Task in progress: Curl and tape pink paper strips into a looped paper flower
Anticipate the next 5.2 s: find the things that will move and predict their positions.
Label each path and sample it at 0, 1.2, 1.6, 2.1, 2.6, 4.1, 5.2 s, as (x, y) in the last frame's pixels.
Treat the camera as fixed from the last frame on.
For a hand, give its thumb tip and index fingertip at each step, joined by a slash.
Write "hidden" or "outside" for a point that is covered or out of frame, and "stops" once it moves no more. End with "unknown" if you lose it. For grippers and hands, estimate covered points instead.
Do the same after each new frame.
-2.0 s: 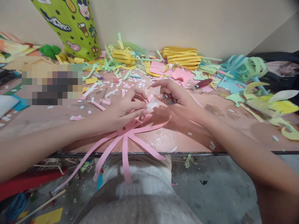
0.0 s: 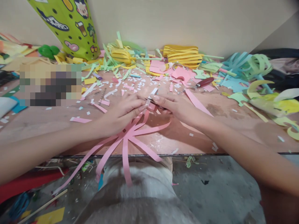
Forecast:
pink paper strip flower: (126, 133) (127, 133) (127, 133) (128, 133) (128, 131) (127, 139) (125, 130)
metal thread snips: (155, 101) (152, 103) (151, 103) (150, 104) (160, 96) (188, 73) (167, 101)
thin tape roll: (162, 110) hidden hidden hidden (161, 104) (167, 86) (155, 101)
left hand: (147, 107)/(148, 114) (147, 107)/(148, 116) (146, 107)/(150, 115) (147, 108)/(146, 118) (145, 105)/(146, 114) (175, 129)/(170, 125) (142, 97)/(140, 103)
right hand: (150, 95)/(155, 111) (149, 97)/(154, 113) (150, 98)/(151, 112) (148, 99)/(151, 114) (160, 82)/(163, 104) (173, 73)/(177, 71) (150, 103)/(147, 104)

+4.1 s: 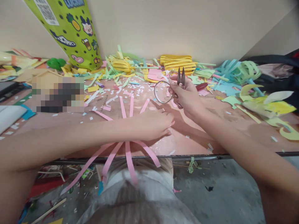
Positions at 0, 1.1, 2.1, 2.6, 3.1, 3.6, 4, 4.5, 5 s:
pink paper strip flower: (128, 142) (125, 133) (127, 134) stops
metal thread snips: (181, 81) (163, 106) (166, 103) (165, 103) stops
thin tape roll: (163, 92) (152, 106) (159, 109) (158, 109) (158, 111) (157, 113) stops
left hand: (172, 132)/(168, 128) (140, 103)/(139, 108) (140, 110)/(143, 117) (140, 111)/(145, 117) (140, 112)/(147, 114) (140, 112)/(146, 115) (139, 111)/(146, 114) (138, 111)/(144, 114) (138, 111)/(143, 115)
right hand: (168, 81)/(171, 79) (148, 108)/(146, 109) (152, 108)/(152, 110) (147, 108)/(153, 112) (151, 106)/(152, 111) (150, 106)/(150, 111) stops

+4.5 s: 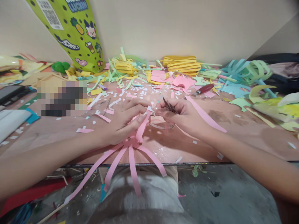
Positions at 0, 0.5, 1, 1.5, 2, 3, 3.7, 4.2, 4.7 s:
metal thread snips: (170, 107) (170, 107) (171, 107) (171, 108) (169, 108) (169, 115) (171, 112) (173, 116) (176, 112)
thin tape roll: (162, 119) (163, 119) (163, 119) (162, 119) (162, 121) (158, 117) (158, 109) (159, 107) (162, 106)
left hand: (143, 116)/(149, 119) (143, 115)/(147, 120) (142, 117)/(148, 122) (143, 116)/(148, 122) (144, 116)/(149, 121) (152, 112)/(143, 122) (145, 109)/(144, 118) (147, 114)/(145, 118) (148, 117)/(148, 117)
right hand: (156, 112)/(153, 116) (155, 111)/(155, 118) (156, 113)/(156, 118) (156, 113)/(157, 118) (153, 114)/(157, 117) (165, 116)/(151, 111) (164, 109)/(153, 99) (163, 107)/(153, 100) unknown

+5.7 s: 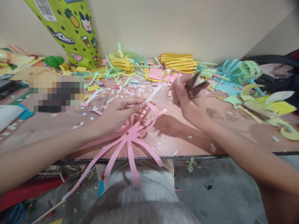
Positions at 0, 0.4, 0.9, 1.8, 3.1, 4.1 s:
metal thread snips: (195, 86) (155, 103) (156, 104) (150, 103) (158, 98) (158, 99)
thin tape roll: (175, 95) (163, 110) (163, 112) (162, 118) (164, 109) hidden
right hand: (174, 84)/(166, 91) (154, 97)/(155, 107) (151, 98)/(158, 109) (150, 98)/(152, 107) (159, 90)/(161, 103) (151, 100)/(148, 98)

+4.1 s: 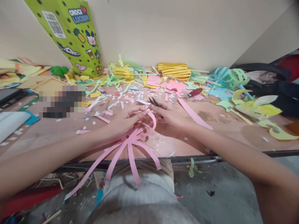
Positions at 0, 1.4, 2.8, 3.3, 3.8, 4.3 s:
pink paper strip flower: (129, 138) (130, 138) (140, 122) (140, 122) (140, 125) (141, 125)
metal thread snips: (155, 104) (169, 94) (187, 103) (190, 105) (195, 108) (195, 108)
thin tape roll: hidden (154, 104) (185, 95) (187, 97) (190, 100) (190, 100)
left hand: (151, 110)/(150, 116) (141, 141)/(152, 124) (132, 100)/(128, 96) (126, 95)/(122, 98) (149, 113)/(146, 122) (147, 119)/(150, 113)
right hand: (149, 105)/(146, 103) (155, 96)/(161, 103) (191, 106)/(187, 102) (174, 103)/(175, 101) (148, 118)/(146, 122) (149, 115)/(150, 122)

